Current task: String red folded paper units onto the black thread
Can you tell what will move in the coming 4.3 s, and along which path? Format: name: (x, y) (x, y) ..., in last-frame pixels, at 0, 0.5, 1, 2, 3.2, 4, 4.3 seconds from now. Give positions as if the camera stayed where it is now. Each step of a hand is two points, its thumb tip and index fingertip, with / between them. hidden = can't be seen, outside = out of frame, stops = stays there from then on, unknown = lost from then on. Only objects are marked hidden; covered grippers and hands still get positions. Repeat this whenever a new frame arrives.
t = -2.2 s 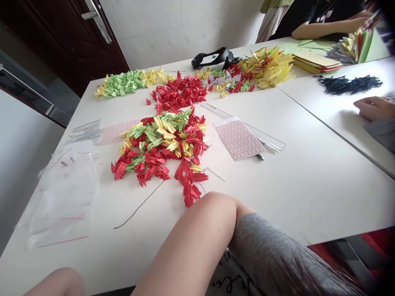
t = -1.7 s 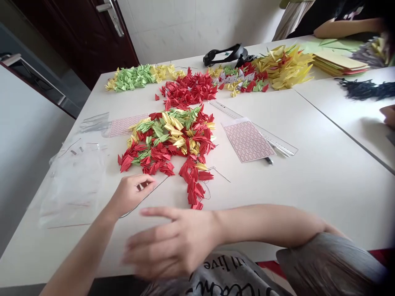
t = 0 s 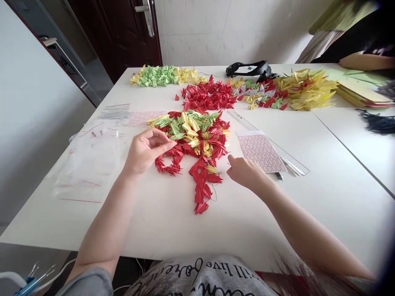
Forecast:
left hand: (177, 145)/(166, 142) (172, 142)/(172, 131) (162, 160)/(162, 153) (159, 144)/(158, 134) (149, 136)/(146, 130) (191, 150)/(190, 140) (187, 142)/(188, 139)
right hand: (236, 169)/(232, 167) (229, 165)/(229, 169) (228, 164)/(230, 166) (222, 164)/(222, 167) (214, 191)/(198, 184) (192, 147)/(193, 143) (193, 151)/(193, 139)

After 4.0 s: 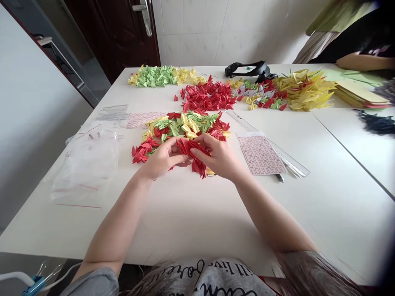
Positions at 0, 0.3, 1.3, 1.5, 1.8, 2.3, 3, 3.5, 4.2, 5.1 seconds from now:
string of folded paper units on black thread: (191, 150) (188, 150) (187, 151) (191, 151) (191, 151) (199, 155) (206, 149) (207, 153) (199, 147) (193, 150)
left hand: (192, 154)/(190, 143) (188, 146)/(188, 142) (185, 139)/(186, 149) (191, 146)/(188, 158) (192, 149)/(192, 159) (191, 147)/(199, 168) (189, 166)/(191, 161) (207, 170)/(208, 165) (180, 135)/(179, 141) (186, 152)/(190, 146)
right hand: (192, 151)/(194, 146) (194, 155)/(193, 142) (199, 146)/(197, 142) (195, 152)/(194, 136) (194, 153)/(192, 148) (209, 141)/(213, 146) (227, 129)/(223, 132) (227, 131)/(222, 132) (223, 140)/(224, 142) (202, 145)/(205, 153)

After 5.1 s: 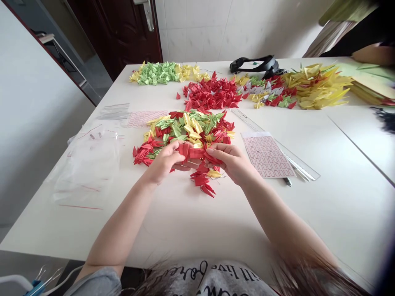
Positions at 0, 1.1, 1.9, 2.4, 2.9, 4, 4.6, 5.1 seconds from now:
string of folded paper units on black thread: (196, 154) (199, 161) (196, 169) (197, 164) (201, 156) stops
left hand: (188, 156)/(193, 148) (198, 156)/(195, 166) (200, 163)/(194, 172) (198, 155)/(198, 165) (193, 154)/(200, 149) (208, 163)/(207, 148) (191, 149)/(205, 149) (201, 154)/(196, 154)
right hand: (206, 148)/(209, 157) (204, 169)/(208, 169) (207, 173)/(204, 176) (215, 162)/(215, 167) (220, 153)/(213, 153) (206, 156)/(203, 150) (209, 156)/(207, 150) (215, 151)/(210, 146)

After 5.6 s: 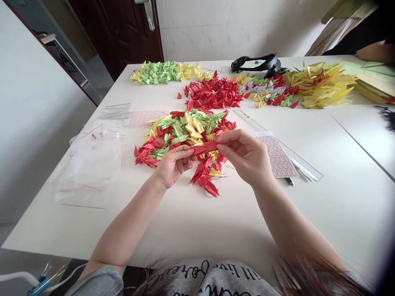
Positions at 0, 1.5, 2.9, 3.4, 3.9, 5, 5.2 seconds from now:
string of folded paper units on black thread: (204, 150) (204, 155) (201, 155) (201, 157) (201, 158) (199, 157) (202, 158)
left hand: (193, 151)/(190, 151) (203, 158)/(204, 147) (200, 150)/(198, 159) (202, 151)/(199, 160) (204, 155)/(202, 157) (191, 142)/(191, 159) (196, 146)/(197, 158)
right hand: (218, 147)/(218, 144) (213, 150)/(213, 152) (206, 158)/(207, 156) (209, 156)/(207, 155) (209, 157)/(203, 157) (209, 159)/(211, 152) (212, 154)/(213, 150)

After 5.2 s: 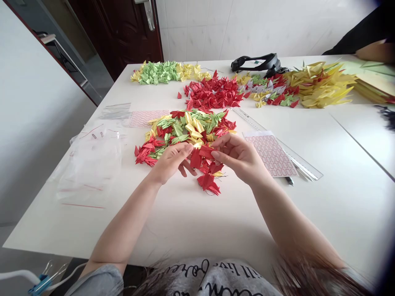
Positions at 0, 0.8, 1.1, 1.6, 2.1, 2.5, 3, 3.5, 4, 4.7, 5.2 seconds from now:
left hand: (196, 145)/(197, 157) (201, 163)/(200, 154) (198, 159)/(199, 151) (198, 155)/(198, 148) (197, 158)/(202, 150) (195, 155)/(201, 148) (194, 155)/(201, 150) (191, 159)/(200, 152) (196, 159)/(202, 155) (198, 159)/(195, 165) (199, 153)/(192, 162)
right hand: (212, 153)/(213, 149) (216, 150)/(215, 154) (212, 157)/(208, 152) (216, 152)/(213, 152) (215, 151)/(214, 151) (215, 155)/(215, 154) (216, 159)/(214, 159) (214, 159)/(213, 159) (213, 148)/(216, 151) (213, 145)/(219, 154) (212, 146)/(207, 154)

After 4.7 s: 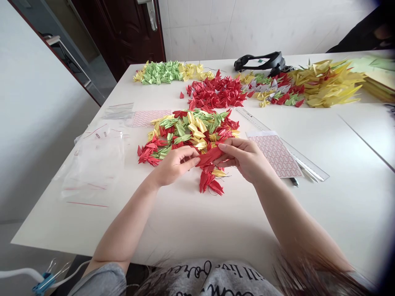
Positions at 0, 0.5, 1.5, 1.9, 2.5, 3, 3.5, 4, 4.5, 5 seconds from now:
string of folded paper units on black thread: (208, 156) (207, 155) (203, 155) (204, 156) (204, 155) (204, 154) (205, 151) (206, 151) (196, 154) (199, 159)
left hand: (201, 159)/(198, 165) (202, 153)/(195, 162) (200, 151)/(189, 164) (201, 152)/(190, 166) (199, 149)/(196, 163) (201, 147)/(193, 166) (200, 145)/(194, 167) (205, 152)/(205, 155) (197, 146)/(198, 151) (199, 154)/(203, 155)
right hand: (216, 145)/(222, 154) (215, 146)/(210, 154) (207, 154)/(203, 146) (204, 163)/(202, 151) (208, 155)/(203, 150) (210, 155)/(205, 142) (216, 147)/(217, 148) (214, 146)/(217, 152) (198, 163)/(195, 152) (216, 150)/(215, 154)

